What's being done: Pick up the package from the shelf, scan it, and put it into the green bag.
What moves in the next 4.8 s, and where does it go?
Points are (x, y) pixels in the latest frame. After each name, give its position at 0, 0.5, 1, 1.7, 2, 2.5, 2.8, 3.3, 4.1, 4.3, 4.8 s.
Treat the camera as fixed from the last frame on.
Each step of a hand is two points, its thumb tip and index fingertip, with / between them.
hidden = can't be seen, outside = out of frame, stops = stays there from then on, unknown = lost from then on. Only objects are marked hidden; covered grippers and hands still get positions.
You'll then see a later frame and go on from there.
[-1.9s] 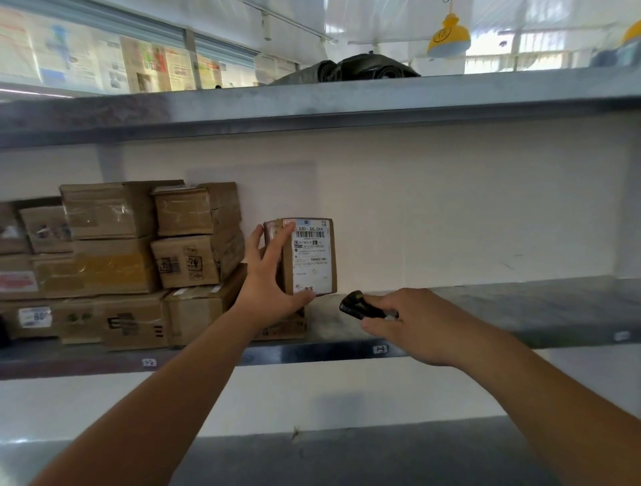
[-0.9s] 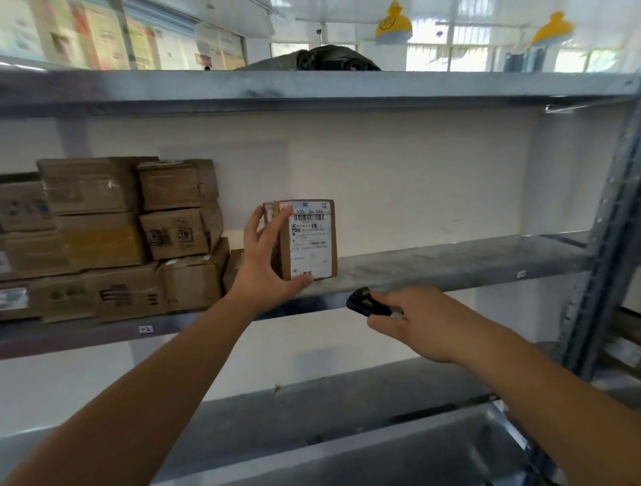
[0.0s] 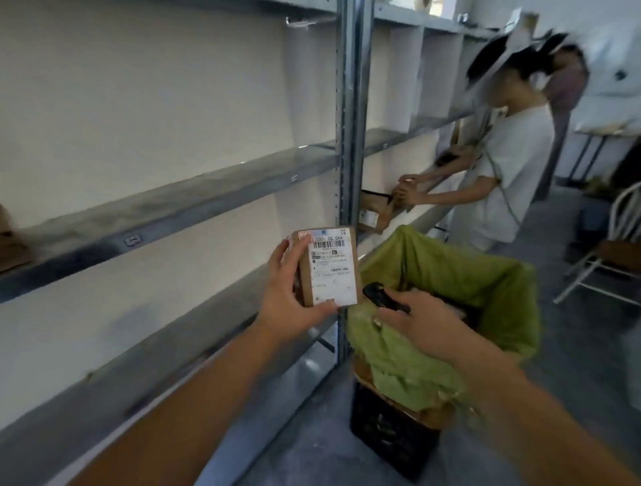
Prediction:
black handheld barcode scanner: (383, 297) (479, 302) (480, 305) (484, 317) (488, 322) (495, 328) (492, 325) (479, 313) (405, 289) (367, 296) (192, 377)
small cardboard box with large white label: (327, 267) (440, 278) (436, 295) (454, 332) (460, 340) (468, 340) (468, 340) (468, 340) (468, 340) (468, 340) hidden
left hand: (338, 304)/(310, 235) (445, 301)/(427, 251) (439, 305)/(427, 276) (450, 335)/(448, 311) (454, 341)/(454, 321) (469, 339)/(466, 326) (447, 336)/(447, 324) (441, 313)/(441, 301) (379, 302)/(360, 277) (345, 322)/(317, 297) (137, 479)/(55, 449)
right hand: (378, 306)/(379, 291) (478, 304)/(482, 297) (478, 304)/(485, 304) (478, 313)/(493, 321) (484, 317)/(499, 325) (490, 322)/(505, 331) (488, 323)/(500, 328) (476, 314)/(490, 312) (408, 294)/(403, 284) (371, 303)/(363, 288) (202, 402)/(184, 364)

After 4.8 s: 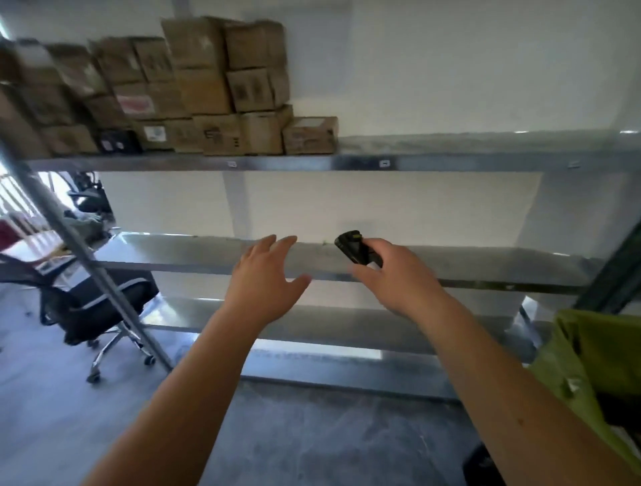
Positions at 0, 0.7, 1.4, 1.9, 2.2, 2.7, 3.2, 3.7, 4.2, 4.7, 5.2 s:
black handheld barcode scanner: (357, 248) (302, 143) (351, 122) (363, 128) (372, 129) (370, 124) (373, 121) (373, 116) (362, 144) (360, 164) (365, 180)
cardboard box with red tape stripe: (311, 135) (311, 135) (321, 142) (325, 141) (340, 146) (357, 150) (358, 142) (356, 126) stops
left hand: (307, 273)/(292, 234) (261, 168)/(246, 135) (332, 135)/(318, 127) (334, 139)/(325, 134) (326, 143)/(332, 127) (332, 121)/(333, 115) (343, 136)/(330, 100) (345, 141)/(326, 87) (345, 148)/(324, 90) (347, 150)/(326, 93) (346, 146)/(322, 88)
right hand: (352, 263)/(358, 240) (296, 154)/(304, 142) (345, 130)/(351, 121) (356, 135)/(366, 126) (366, 136)/(376, 127) (363, 131)/(375, 118) (365, 128)/(381, 115) (367, 121)/(376, 108) (355, 147)/(363, 142) (354, 166)/(368, 159) (356, 183)/(374, 177)

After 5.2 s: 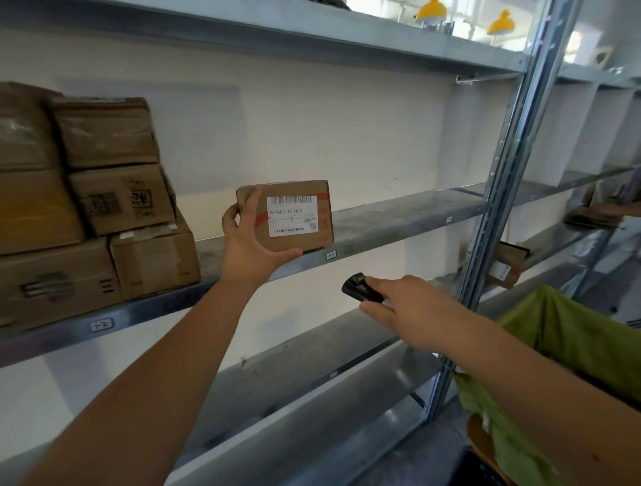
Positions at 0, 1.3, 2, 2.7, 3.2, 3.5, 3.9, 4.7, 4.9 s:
black handheld barcode scanner: (362, 290) outside outside outside outside outside outside (607, 377) (572, 363)
cardboard box with red tape stripe: (287, 216) (586, 362) (573, 404) (577, 421) (585, 421) (581, 423) (593, 421) stops
left hand: (304, 250)/(261, 187) (605, 392)/(547, 328) (576, 394)/(541, 373) (571, 414)/(548, 416) (565, 425)/(566, 426) (568, 426)/(562, 429) (586, 420)/(576, 415) (574, 385)/(535, 354) (546, 379)/(502, 343)
right hand: (362, 299)/(363, 281) outside outside (640, 401)/outside (639, 404)/outside outside (638, 408)/outside (615, 385)/(598, 363) (581, 374)/(560, 349)

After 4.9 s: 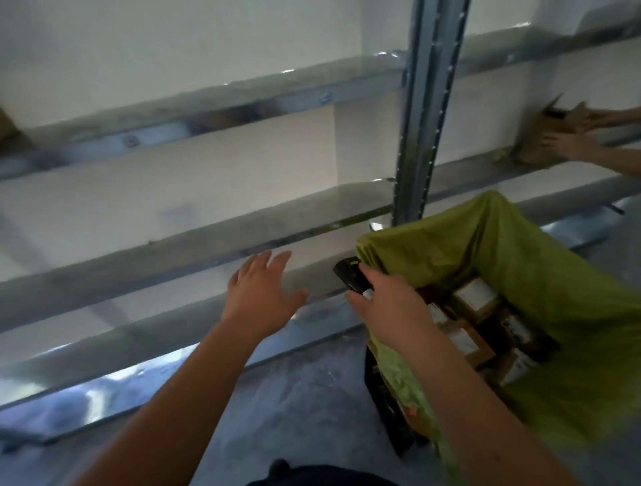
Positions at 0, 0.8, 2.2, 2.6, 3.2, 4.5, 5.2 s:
black handheld barcode scanner: (354, 276) outside outside outside outside (106, 197) (193, 222)
cardboard box marked 7786: hidden outside outside outside outside outside (54, 167)
left hand: (306, 286)/(286, 247) outside outside outside outside (86, 178)/(3, 103) (149, 204)/(79, 127)
right hand: (347, 287)/(358, 261) outside outside outside outside (85, 208)/(117, 179) (176, 236)/(201, 201)

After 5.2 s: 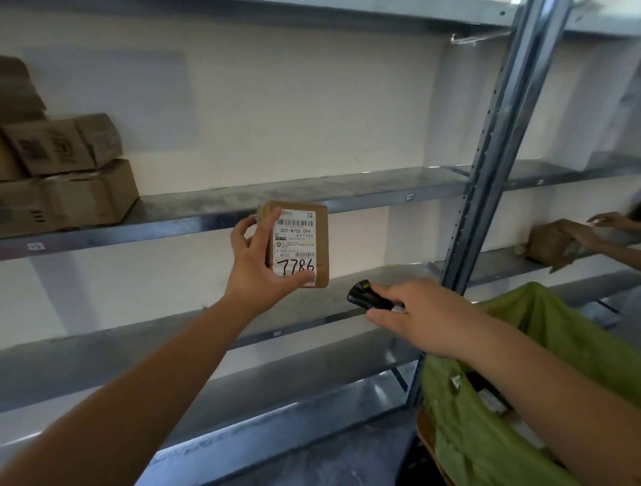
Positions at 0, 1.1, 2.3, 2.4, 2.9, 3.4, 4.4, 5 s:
black handheld barcode scanner: (370, 298) (491, 461) (552, 398) (548, 395) (536, 411) (542, 406) (371, 320) (123, 375)
cardboard box marked 7786: (294, 245) (427, 374) (505, 383) (506, 385) (502, 381) (509, 369) (504, 354) hidden
left hand: (313, 277)/(280, 211) (430, 405)/(434, 341) (516, 391)/(500, 369) (513, 396)/(502, 370) (500, 408)/(500, 379) (507, 398)/(511, 369) (343, 336)/(318, 303) (35, 449)/outside
right hand: (367, 310)/(366, 279) (475, 457)/(509, 460) (545, 388)/(567, 407) (541, 385)/(561, 405) (530, 400)/(549, 422) (534, 403)/(556, 412) (371, 331)/(367, 307) (118, 403)/(117, 349)

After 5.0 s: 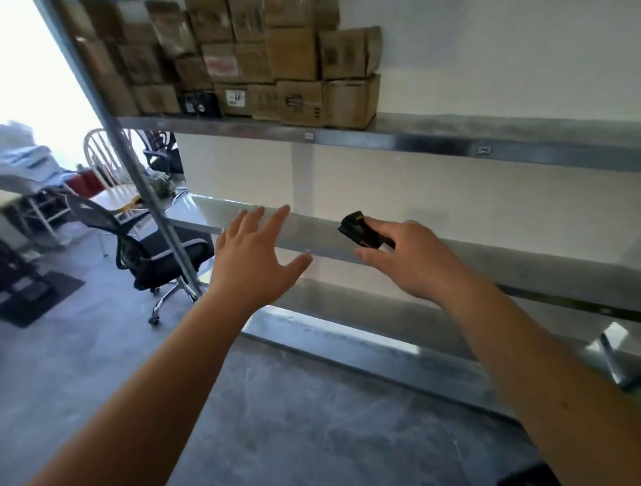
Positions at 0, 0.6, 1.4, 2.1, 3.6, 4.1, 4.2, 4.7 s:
black handheld barcode scanner: (362, 231) (353, 94) (388, 54) (402, 54) (425, 54) (417, 65) (413, 73) (409, 93)
cardboard box with black print and handwritten Chinese characters: (350, 53) (350, 53) (348, 42) (354, 39) (380, 21) (375, 17) (379, 23) (383, 28)
left hand: (310, 250)/(283, 199) (316, 116)/(298, 61) (354, 52)/(340, 9) (353, 31)/(351, 2) (388, 51)/outside (387, 56)/outside (389, 61)/outside (391, 69)/outside
right hand: (357, 247)/(360, 213) (347, 103)/(353, 78) (382, 60)/(391, 45) (392, 59)/(407, 46) (414, 62)/(428, 43) (408, 71)/(418, 48) (404, 79)/(415, 57) (403, 100)/(415, 75)

